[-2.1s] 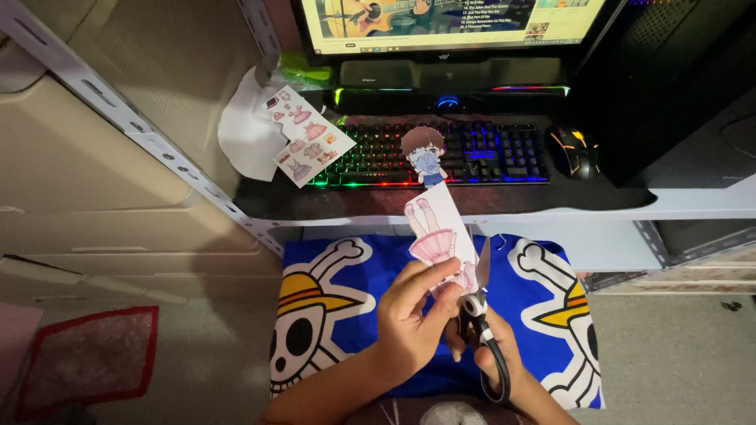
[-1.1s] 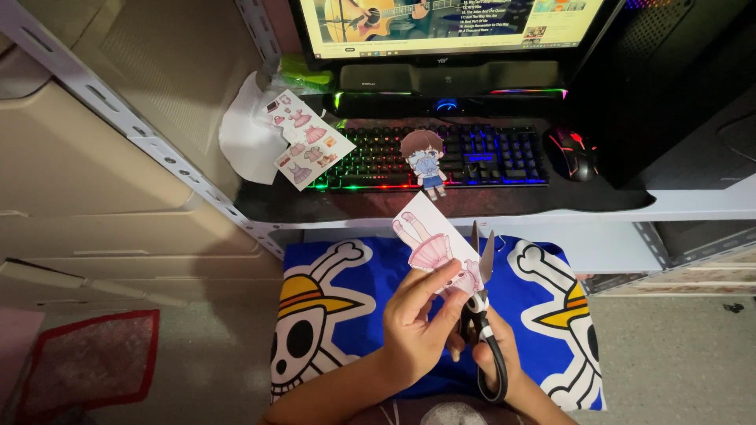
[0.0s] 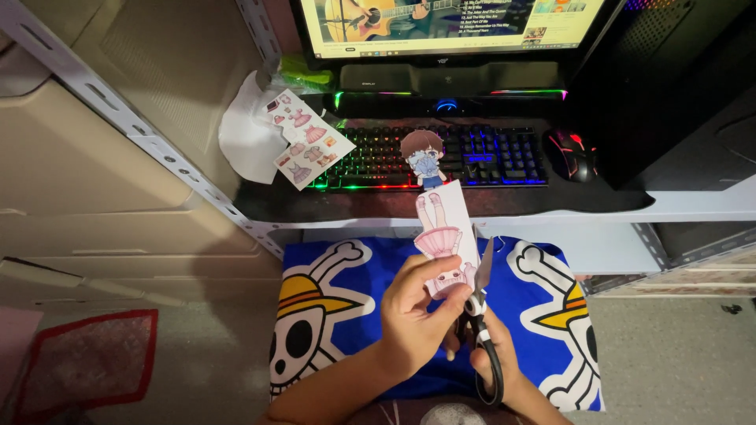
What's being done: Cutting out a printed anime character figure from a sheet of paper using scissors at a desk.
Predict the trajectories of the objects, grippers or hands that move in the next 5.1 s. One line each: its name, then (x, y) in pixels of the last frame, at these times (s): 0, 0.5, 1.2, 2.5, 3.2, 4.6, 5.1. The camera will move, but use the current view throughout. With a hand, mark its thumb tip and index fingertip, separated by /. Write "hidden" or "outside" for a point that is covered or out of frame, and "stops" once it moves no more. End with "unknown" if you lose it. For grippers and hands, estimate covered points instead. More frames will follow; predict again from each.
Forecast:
pink anime girl paper figure: (445, 238) (445, 240) (446, 239) (452, 236) (464, 235) (473, 234) (484, 235)
left hand: (463, 287)/(456, 263) (463, 287)/(454, 263) (460, 284)/(453, 261) (456, 282)/(452, 258) (454, 282)/(451, 258) (450, 280)/(447, 257) (447, 278)/(443, 253)
right hand: (481, 358)/(450, 294) (481, 355)/(452, 290) (478, 356)/(453, 290) (476, 354)/(450, 295) (477, 356)/(447, 301) (479, 356)/(446, 314) (478, 360)/(444, 314)

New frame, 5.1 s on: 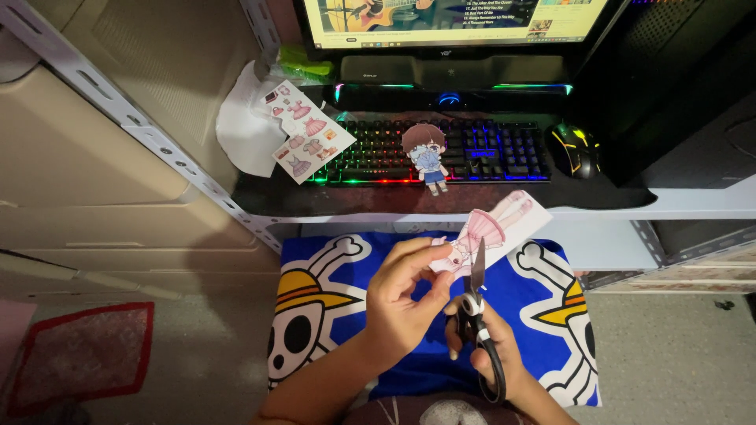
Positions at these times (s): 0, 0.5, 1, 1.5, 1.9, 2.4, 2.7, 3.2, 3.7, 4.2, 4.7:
pink anime girl paper figure: (488, 231) (485, 233) (490, 236) (490, 236) (483, 239) (481, 236) (478, 234) (469, 234) (468, 234) (472, 233) (477, 233)
left hand: (450, 274)/(447, 250) (448, 273)/(447, 250) (449, 274)/(452, 251) (448, 273)/(451, 252) (456, 282)/(458, 261) (456, 284)/(455, 261) (456, 284)/(455, 259) (459, 289)/(458, 266) (458, 288)/(457, 266) (459, 287)/(453, 261) (457, 284)/(454, 259)
right hand: (480, 357)/(446, 310) (480, 356)/(446, 312) (484, 357)/(447, 310) (482, 356)/(447, 311) (493, 358)/(439, 292) (495, 354)/(443, 301) (498, 352)/(446, 307) (495, 343)/(454, 279) (494, 343)/(450, 289) (490, 347)/(450, 293) (491, 350)/(449, 294)

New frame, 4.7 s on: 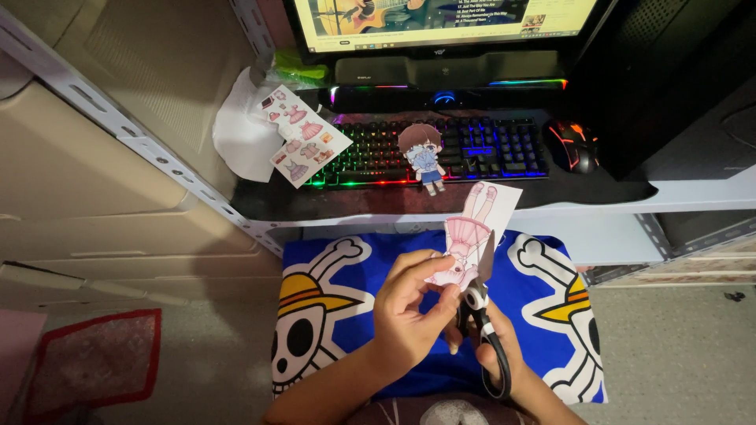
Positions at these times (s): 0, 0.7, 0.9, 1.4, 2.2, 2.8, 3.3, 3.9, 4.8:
pink anime girl paper figure: (472, 235) (475, 235) (477, 236) (483, 239) (487, 246) (488, 249) (487, 254) (496, 260) (500, 277)
right hand: (489, 353)/(447, 296) (485, 352)/(449, 307) (484, 354)/(447, 308) (484, 357)/(446, 304) (482, 359)/(445, 315) (479, 359)/(443, 316) (478, 359)/(442, 318) (480, 360)/(445, 309) (480, 361)/(443, 309)

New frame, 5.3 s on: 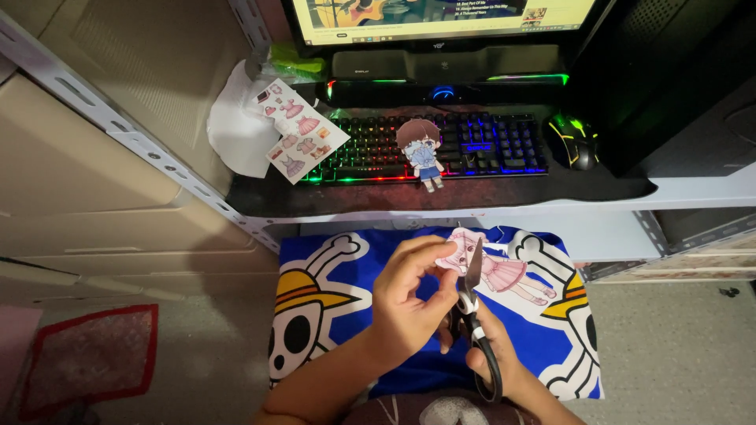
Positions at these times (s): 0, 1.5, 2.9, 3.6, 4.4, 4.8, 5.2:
pink anime girl paper figure: (499, 274) (493, 279) (499, 264) (494, 255) (478, 246) (471, 254) (463, 256)
left hand: (453, 271)/(451, 248) (451, 264)/(450, 254) (459, 270)/(461, 259) (457, 275)/(456, 259) (457, 279)/(454, 263) (450, 275)/(448, 271) (451, 277)/(437, 266)
right hand: (477, 356)/(440, 286) (481, 355)/(442, 294) (500, 353)/(439, 313) (500, 352)/(438, 312) (496, 353)/(439, 304) (495, 354)/(433, 298) (492, 355)/(434, 298)

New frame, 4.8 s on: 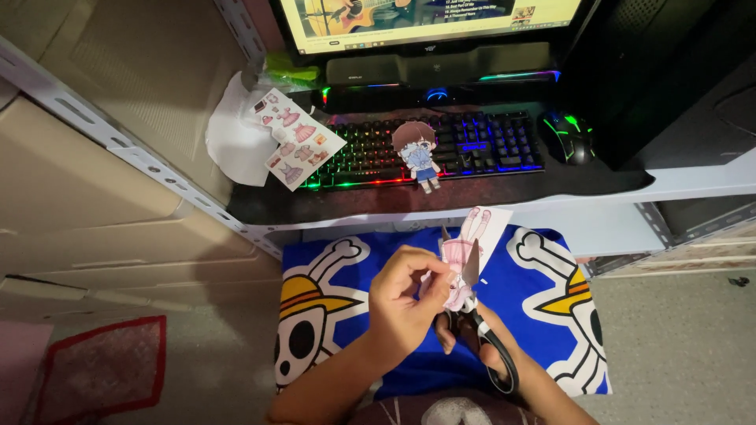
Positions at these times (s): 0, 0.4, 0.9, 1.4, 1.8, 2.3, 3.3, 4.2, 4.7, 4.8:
pink anime girl paper figure: (465, 254) (458, 256) (452, 257) (447, 257) (446, 257) (443, 259) (438, 262) stops
left hand: (446, 275)/(444, 271) (448, 277)/(433, 267) (446, 274)/(430, 250) (443, 272)/(432, 283) (444, 274)/(435, 283) (443, 274)/(436, 282) (441, 278)/(436, 281) (440, 277)/(438, 277) stops
right hand: (493, 352)/(432, 299) (490, 353)/(433, 298) (490, 352)/(433, 313) (490, 350)/(429, 313) (489, 351)/(431, 314) (488, 350)/(431, 305) (482, 349)/(433, 317) (481, 347)/(435, 323) stops

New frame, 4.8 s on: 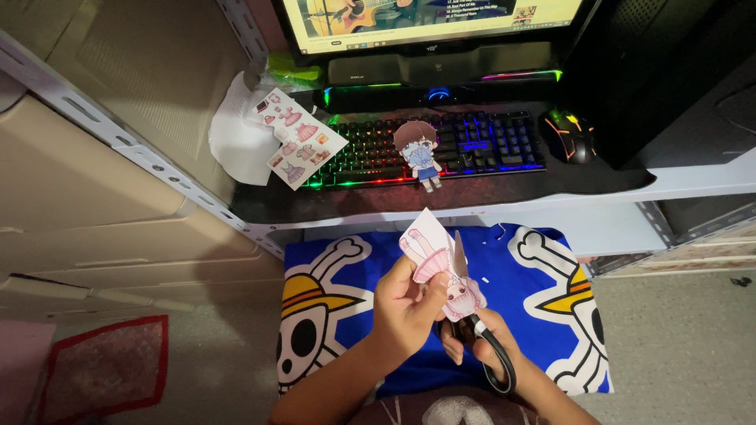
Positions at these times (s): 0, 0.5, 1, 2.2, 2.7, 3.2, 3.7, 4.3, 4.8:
pink anime girl paper figure: (439, 266) (441, 271) (442, 273) (442, 274) (444, 274) (446, 276) (445, 279) (446, 280) (445, 285)
left hand: (443, 278)/(444, 273) (443, 273)/(442, 276) (443, 276)/(441, 282) (441, 276)/(442, 278) (443, 277)/(438, 288) (445, 279)/(440, 289) (444, 281)/(440, 292) (447, 281)/(445, 290) (445, 274)/(442, 286)
right hand: (482, 347)/(436, 324) (482, 352)/(441, 336) (480, 353)/(436, 331) (477, 352)/(439, 328) (480, 356)/(444, 340) (480, 355)/(449, 342) (479, 359)/(448, 342) (479, 358)/(449, 336) (480, 359)/(453, 346)

